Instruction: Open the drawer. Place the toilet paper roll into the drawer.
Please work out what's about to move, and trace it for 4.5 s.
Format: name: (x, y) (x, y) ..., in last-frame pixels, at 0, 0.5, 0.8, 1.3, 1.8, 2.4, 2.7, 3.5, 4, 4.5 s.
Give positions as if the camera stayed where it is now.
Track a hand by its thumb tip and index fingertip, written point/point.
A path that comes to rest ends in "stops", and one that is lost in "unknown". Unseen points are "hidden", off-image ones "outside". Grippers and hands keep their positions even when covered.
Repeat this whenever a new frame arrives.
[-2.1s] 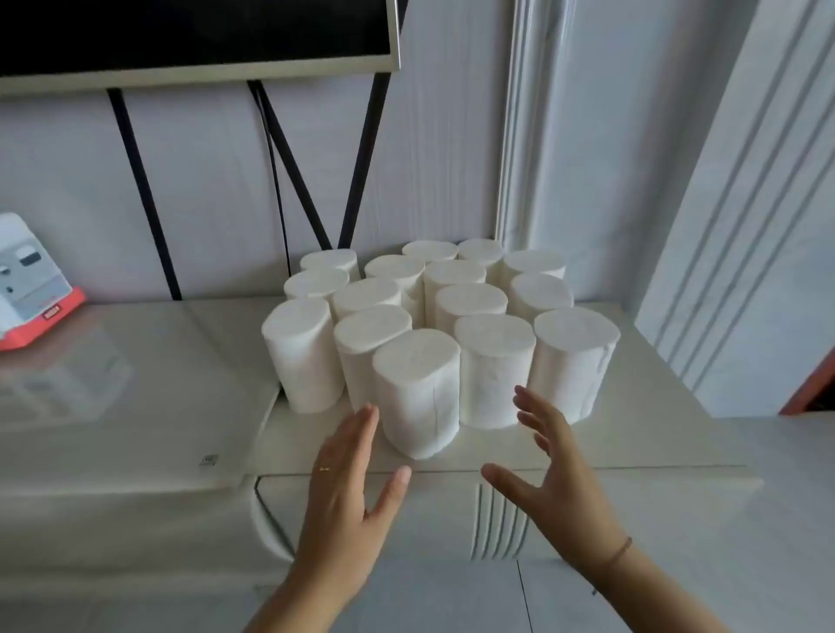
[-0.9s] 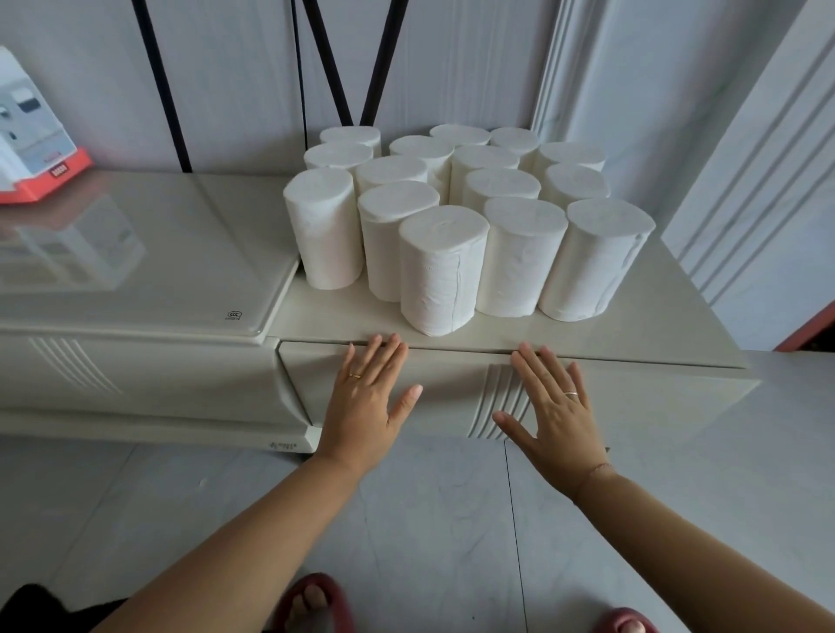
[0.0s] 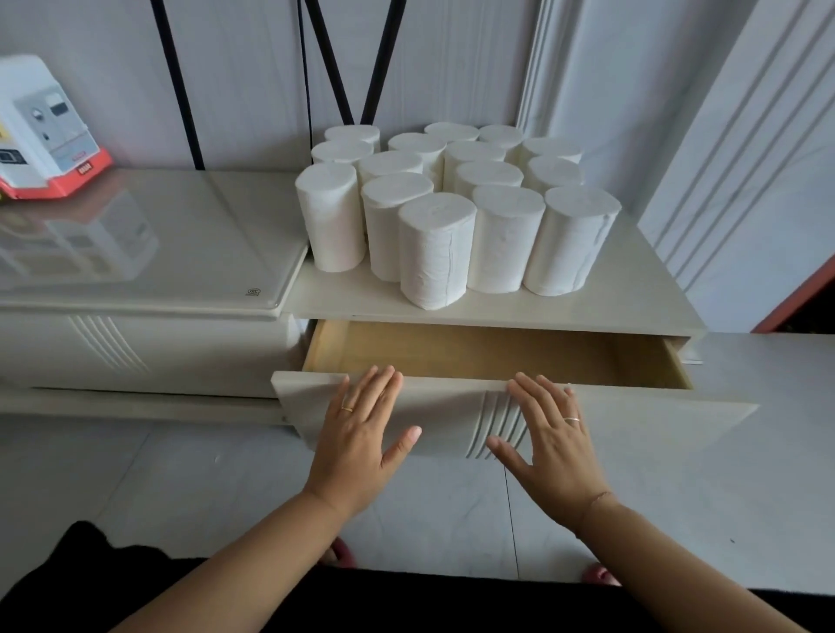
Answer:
wooden drawer with white front: (502, 385) (508, 407) (505, 423) (505, 436) (504, 443) (502, 454) stops
white toilet paper roll: (436, 251) (436, 251) (436, 251) (436, 251) (436, 251) (436, 251) (436, 251) (413, 316) (406, 397) (410, 402)
left hand: (416, 421)/(399, 378) (395, 442)/(386, 420) (390, 480)/(376, 469) (387, 514)/(367, 507) (388, 529)/(368, 520) (358, 368)/(348, 336) (359, 348)/(346, 317) (343, 362)/(325, 328) (348, 365)/(331, 336) (348, 367)/(332, 340)
right hand: (485, 431)/(506, 378) (492, 452)/(508, 440) (495, 484)/(514, 479) (500, 525)/(522, 521) (502, 535)/(520, 533) (425, 348)/(464, 298) (417, 277)/(476, 230) (377, 351)/(433, 283) (388, 429)/(421, 361) (398, 437)/(429, 365)

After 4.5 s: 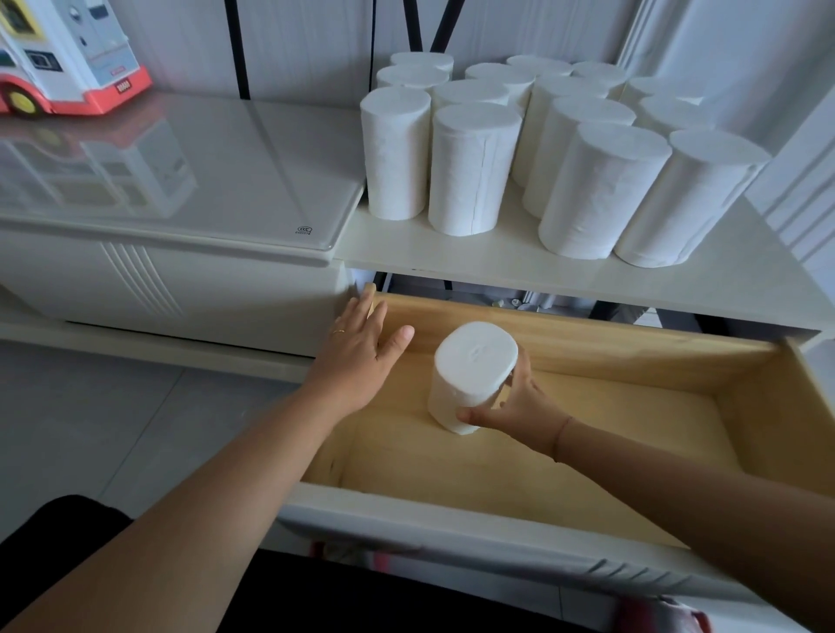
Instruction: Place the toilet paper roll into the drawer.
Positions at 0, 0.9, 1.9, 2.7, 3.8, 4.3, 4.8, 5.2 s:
white toilet paper roll: (468, 375) (413, 344) (414, 333) stops
white toilet paper roll: (471, 170) (471, 170) (471, 170) (471, 166) (487, 345) (475, 364) (471, 374) (434, 408)
right hand: (455, 413)/(492, 336) (412, 329)/(423, 351) (441, 217)/(517, 182) (436, 170)/(509, 144) (474, 383)/(490, 306) (463, 405)/(496, 334) (479, 342)/(481, 328) (449, 384)/(458, 411)

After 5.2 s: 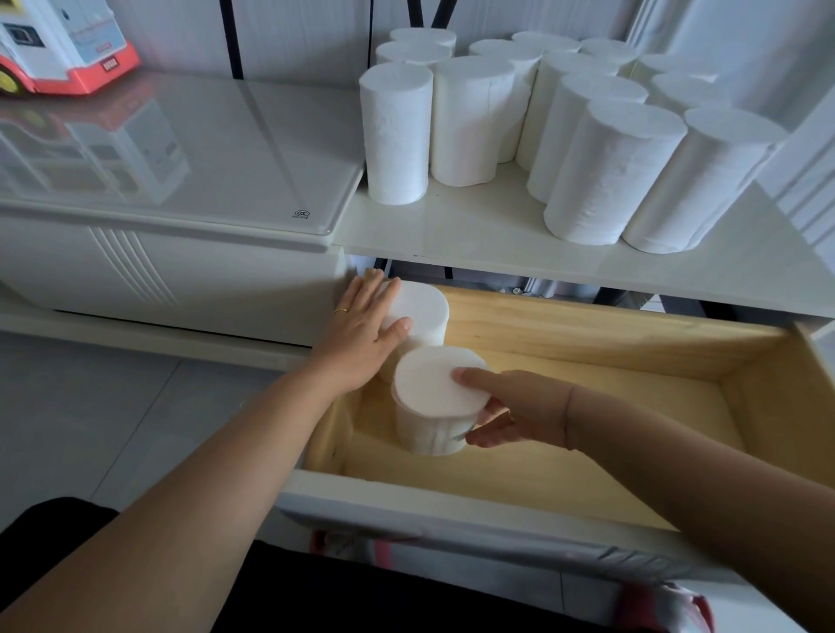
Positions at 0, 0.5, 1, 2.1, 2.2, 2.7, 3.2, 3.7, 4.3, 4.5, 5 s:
white toilet paper roll: (437, 398) (410, 386) (397, 384) (405, 382) stops
white toilet paper roll: (611, 174) (611, 174) (611, 174) (602, 168) (602, 170) (578, 245) (507, 353) (507, 364) (511, 367) (507, 371) (473, 454)
left hand: (405, 314)/(395, 272) (402, 312)/(395, 271) (405, 312)/(395, 269) (424, 322)/(417, 273) (424, 323)/(417, 273) (427, 324)/(417, 275) (426, 324)/(416, 273) (426, 322)/(418, 274) (426, 323)/(418, 275) stops
right hand: (452, 373)/(461, 401) (425, 366)/(434, 384) (414, 359)/(421, 390) (554, 175)/(640, 161) (556, 181)/(633, 165) (532, 285)/(600, 219) (490, 393)/(522, 313) (494, 406)/(522, 325) (536, 322)/(519, 317) (507, 330)/(501, 329) (479, 435)/(487, 447)

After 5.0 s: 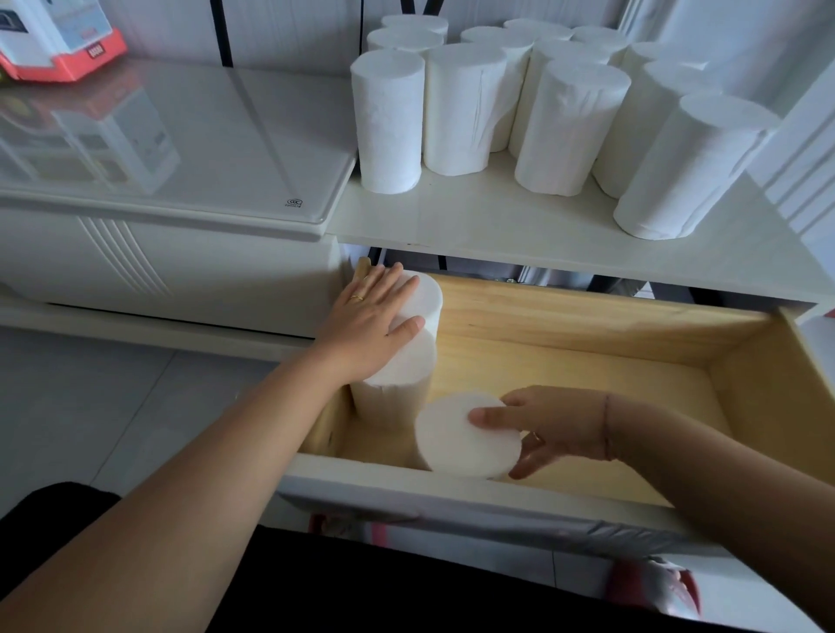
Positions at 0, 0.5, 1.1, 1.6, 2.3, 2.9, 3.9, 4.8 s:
white toilet paper roll: (466, 437) (396, 428) (374, 422) (381, 431) stops
white toilet paper roll: (389, 121) (389, 121) (389, 121) (389, 121) (389, 121) (384, 126) (501, 204) (498, 353)
left hand: (418, 312)/(414, 269) (417, 312)/(415, 269) (419, 311)/(415, 268) (436, 303)/(420, 258) (405, 271)/(377, 219) (409, 271)/(379, 219) (440, 309)/(424, 262) (436, 312)/(423, 266)
right hand: (472, 419)/(480, 432) (410, 417)/(417, 431) (389, 414)/(402, 426) (494, 270)/(527, 247) (376, 154)/(426, 111) (349, 145)/(408, 99) (468, 244)/(501, 169) (476, 386)/(516, 308)

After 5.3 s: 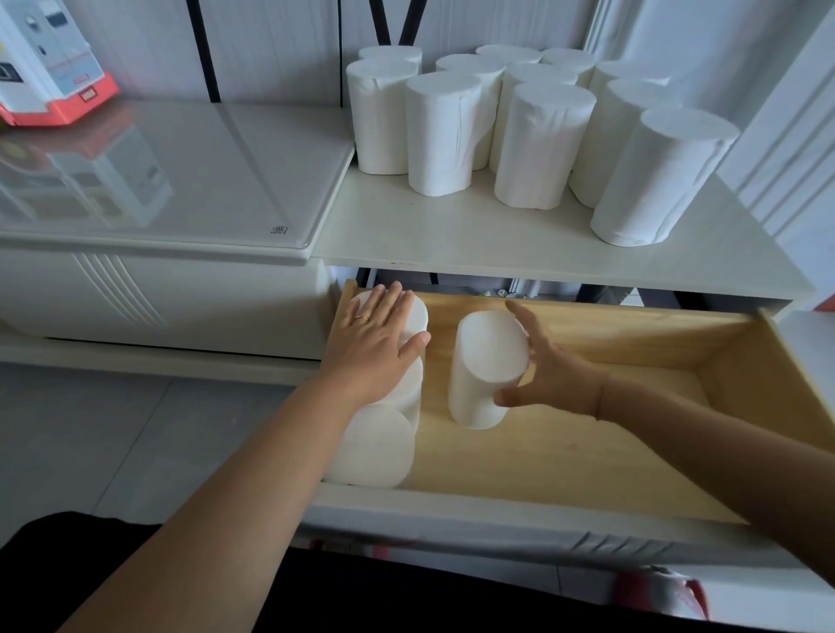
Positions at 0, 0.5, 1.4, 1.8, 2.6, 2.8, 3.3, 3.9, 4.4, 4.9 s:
white toilet paper roll: (487, 368) (487, 371) (475, 361) (466, 345) (479, 338) stops
white toilet paper roll: (661, 176) (661, 176) (661, 176) (661, 176) (661, 176) (661, 176) (644, 182) (584, 286) (546, 364) (552, 366)
left hand: (421, 327)/(408, 283) (422, 326)/(408, 283) (443, 320)/(438, 282) (439, 318)/(437, 280) (482, 332)/(481, 285) (488, 335)/(486, 286) stops
right hand: (495, 402)/(504, 303) (486, 387)/(465, 311) (475, 340)/(494, 345) (466, 323)/(474, 341) (614, 222)/(699, 200) (615, 190)/(716, 171) (605, 184)/(669, 169) (569, 330)/(570, 260) (540, 404)/(553, 324) (563, 369)/(553, 318)

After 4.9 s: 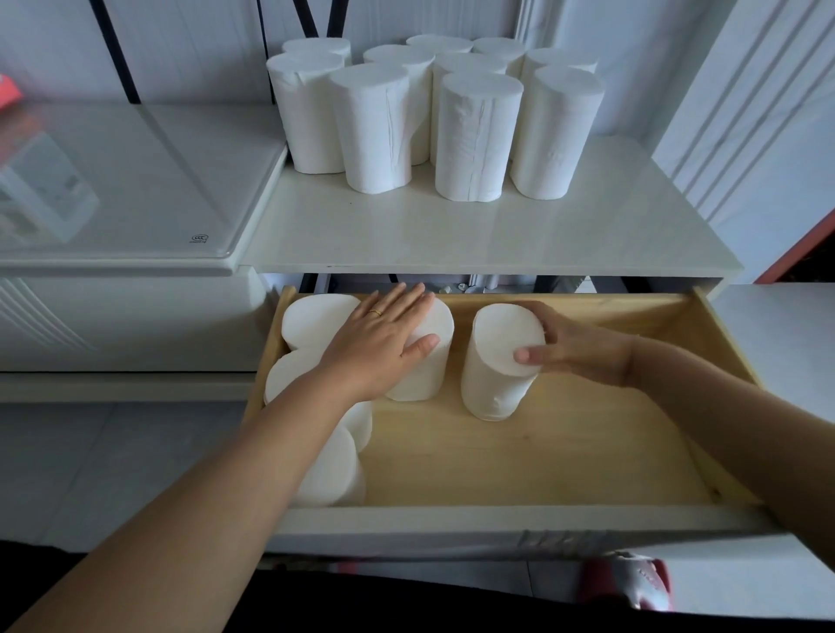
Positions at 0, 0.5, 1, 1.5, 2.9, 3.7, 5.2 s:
white toilet paper roll: (501, 360) (463, 399) (418, 403) stops
white toilet paper roll: (476, 137) (476, 137) (476, 137) (476, 137) (441, 132) (484, 210) (511, 360)
left hand: (431, 330)/(430, 284) (420, 324)/(413, 280) (407, 320)/(396, 278) (405, 313)/(395, 275) (398, 302)/(379, 246) (440, 335)/(430, 278) (441, 337)/(436, 288)
right hand: (507, 364)/(499, 312) (470, 365)/(487, 387) (439, 382)/(439, 400) (422, 375)/(431, 402) (416, 158)/(463, 136) (464, 258)/(480, 202) (525, 320)/(505, 321)

